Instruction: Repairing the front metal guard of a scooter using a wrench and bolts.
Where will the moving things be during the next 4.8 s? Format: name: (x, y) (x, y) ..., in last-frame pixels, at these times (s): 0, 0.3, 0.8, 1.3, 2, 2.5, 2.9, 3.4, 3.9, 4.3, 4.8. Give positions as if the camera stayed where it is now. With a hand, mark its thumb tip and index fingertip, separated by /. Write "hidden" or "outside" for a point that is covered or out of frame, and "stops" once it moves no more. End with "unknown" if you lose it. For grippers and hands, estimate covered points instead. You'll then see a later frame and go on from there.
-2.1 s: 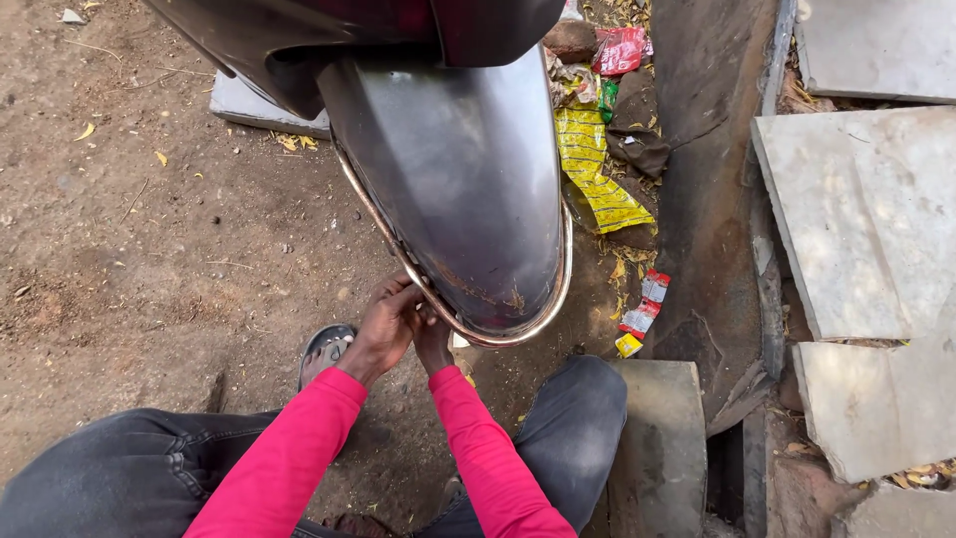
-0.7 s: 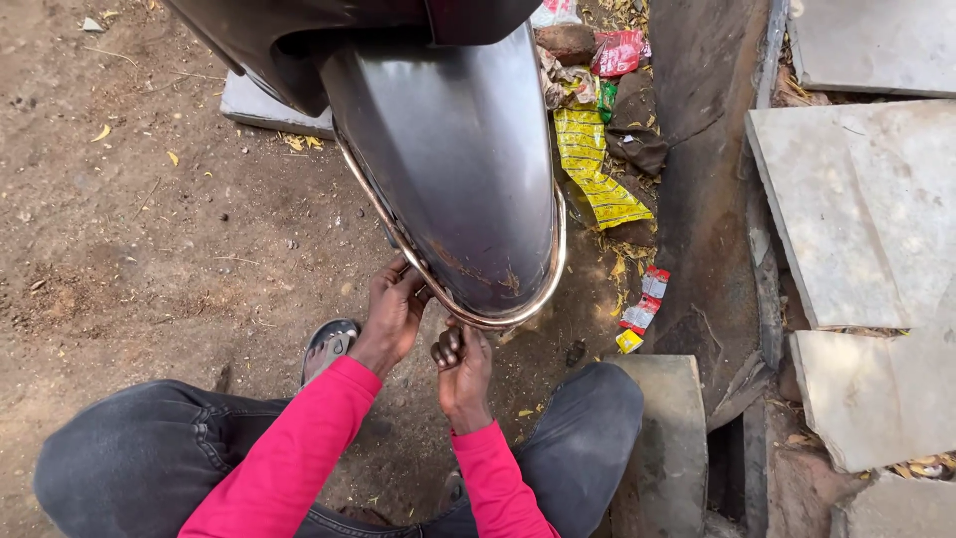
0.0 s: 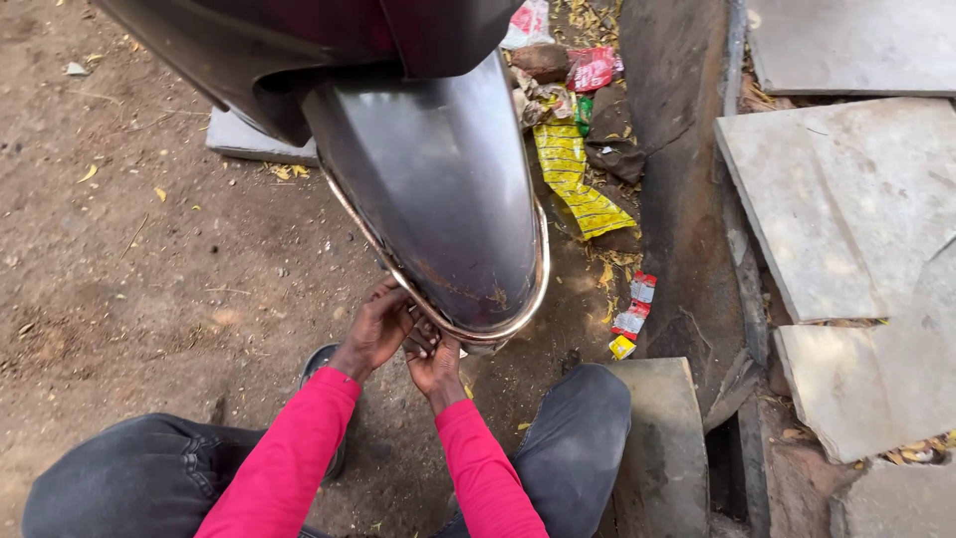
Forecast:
right hand: (441, 310)/(436, 327) (436, 307)/(432, 318) (434, 305)/(433, 314) (434, 305)/(430, 312) (450, 313)/(440, 307) (435, 303)/(424, 291) (433, 300)/(422, 290) (439, 297)/(427, 290) (450, 309)/(440, 298) (448, 303)/(437, 290) (449, 301)/(439, 286)

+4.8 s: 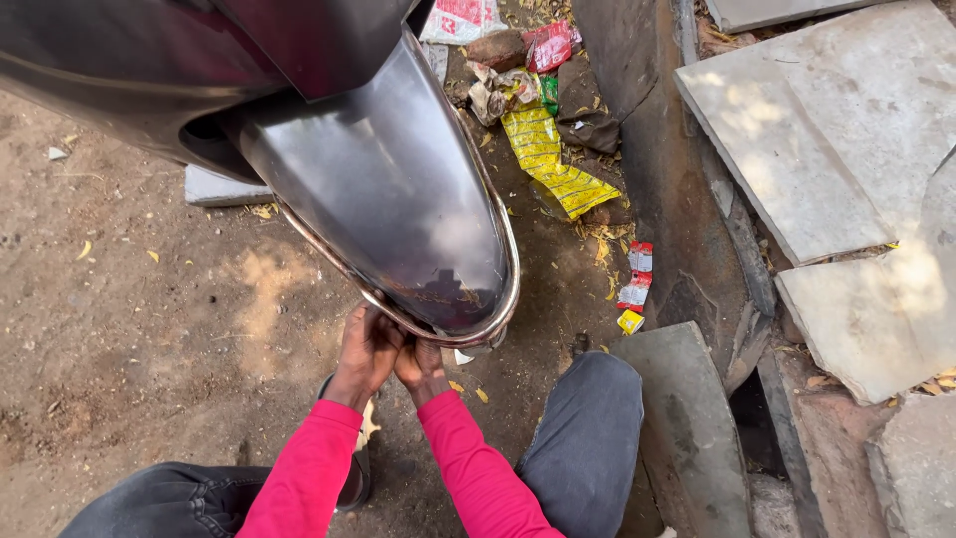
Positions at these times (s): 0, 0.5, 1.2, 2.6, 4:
left hand: (380, 298)/(389, 301) (383, 298)/(392, 298) (377, 306)/(384, 301) (389, 308)/(394, 302) (411, 306)/(417, 295)

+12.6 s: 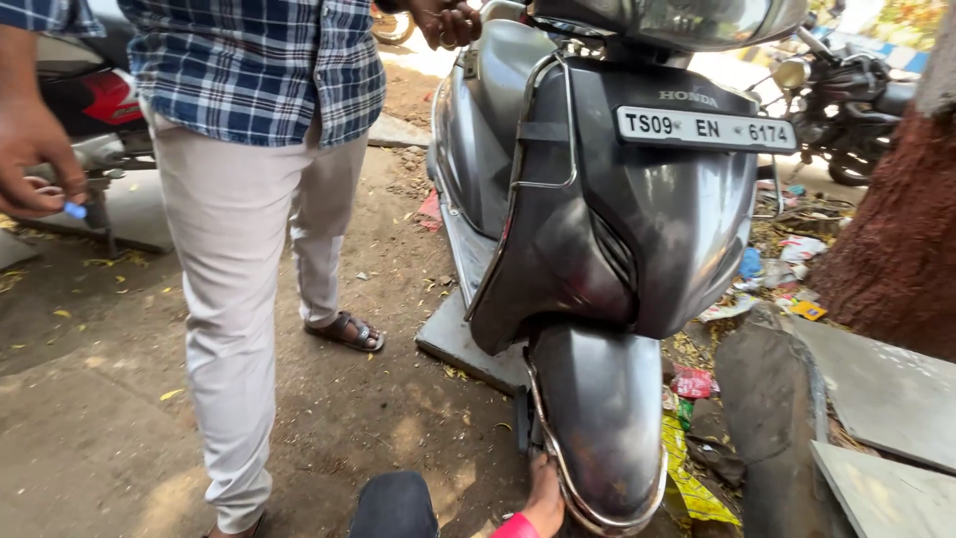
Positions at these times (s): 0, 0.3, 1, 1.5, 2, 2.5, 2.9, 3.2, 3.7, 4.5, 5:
silver open-end wrench: hidden hidden (614, 498) (609, 489) (758, 356) (724, 420) (703, 483) (644, 465) (643, 463) (649, 472) (646, 487)
grey scooter front fender with chrome guard: (597, 421) (594, 413) (549, 413) (546, 400) (555, 413) stops
left hand: (555, 454)/(561, 443) (547, 438)/(554, 431) (488, 430)/(502, 434) (464, 305)/(457, 304) (484, 343)/(494, 341) (622, 502)/(609, 464) (619, 479)/(611, 455) (606, 475)/(599, 459) (613, 492)/(602, 476) (623, 505)/(615, 489) (632, 499)/(618, 476)

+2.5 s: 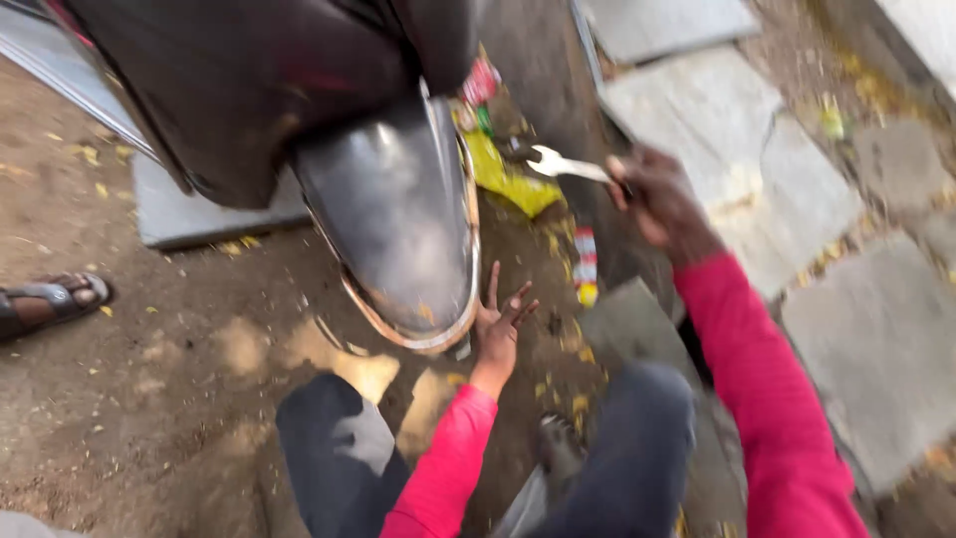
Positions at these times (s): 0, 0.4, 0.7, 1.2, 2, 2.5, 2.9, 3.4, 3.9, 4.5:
silver open-end wrench: (577, 169) (566, 226) (511, 241) (510, 242) (518, 245) (519, 257) (519, 262) hidden hidden hidden
left hand: (515, 300)/(484, 268) (500, 278)/(481, 257) (487, 282)/(473, 271) (498, 286)/(482, 279) (511, 289)/(497, 279) (516, 282)/(495, 271) (513, 284)/(491, 273) (516, 289)/(509, 276) (506, 296)/(492, 288) (492, 301)/(489, 295)
right hand: (614, 164)/(635, 170) (582, 232)/(573, 235) (530, 239)/(520, 236) (517, 237)/(506, 237) (522, 239)/(515, 236) (522, 255)/(513, 255) (523, 256)/(523, 261) (517, 272)/(512, 265) (514, 271)/(511, 272) (508, 293)/(512, 303)

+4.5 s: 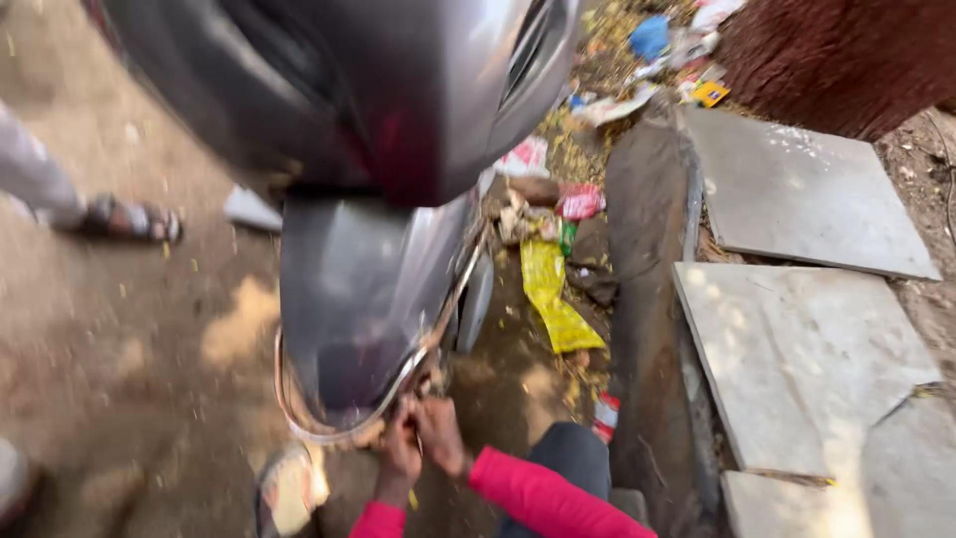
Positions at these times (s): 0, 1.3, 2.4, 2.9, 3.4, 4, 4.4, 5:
left hand: (400, 410)/(404, 402) (378, 415)/(371, 399) (381, 414)/(379, 392) (382, 415)/(371, 397) (382, 414)/(372, 398) (382, 418)/(372, 404) (386, 421)/(384, 404) (389, 427)/(384, 410)
right hand: (406, 411)/(405, 424) (414, 359)/(418, 355) (414, 353)/(421, 347) (411, 374)/(404, 370) (414, 366)/(409, 358) (421, 362)/(423, 367) (440, 326)/(432, 336) (449, 322)/(457, 340)

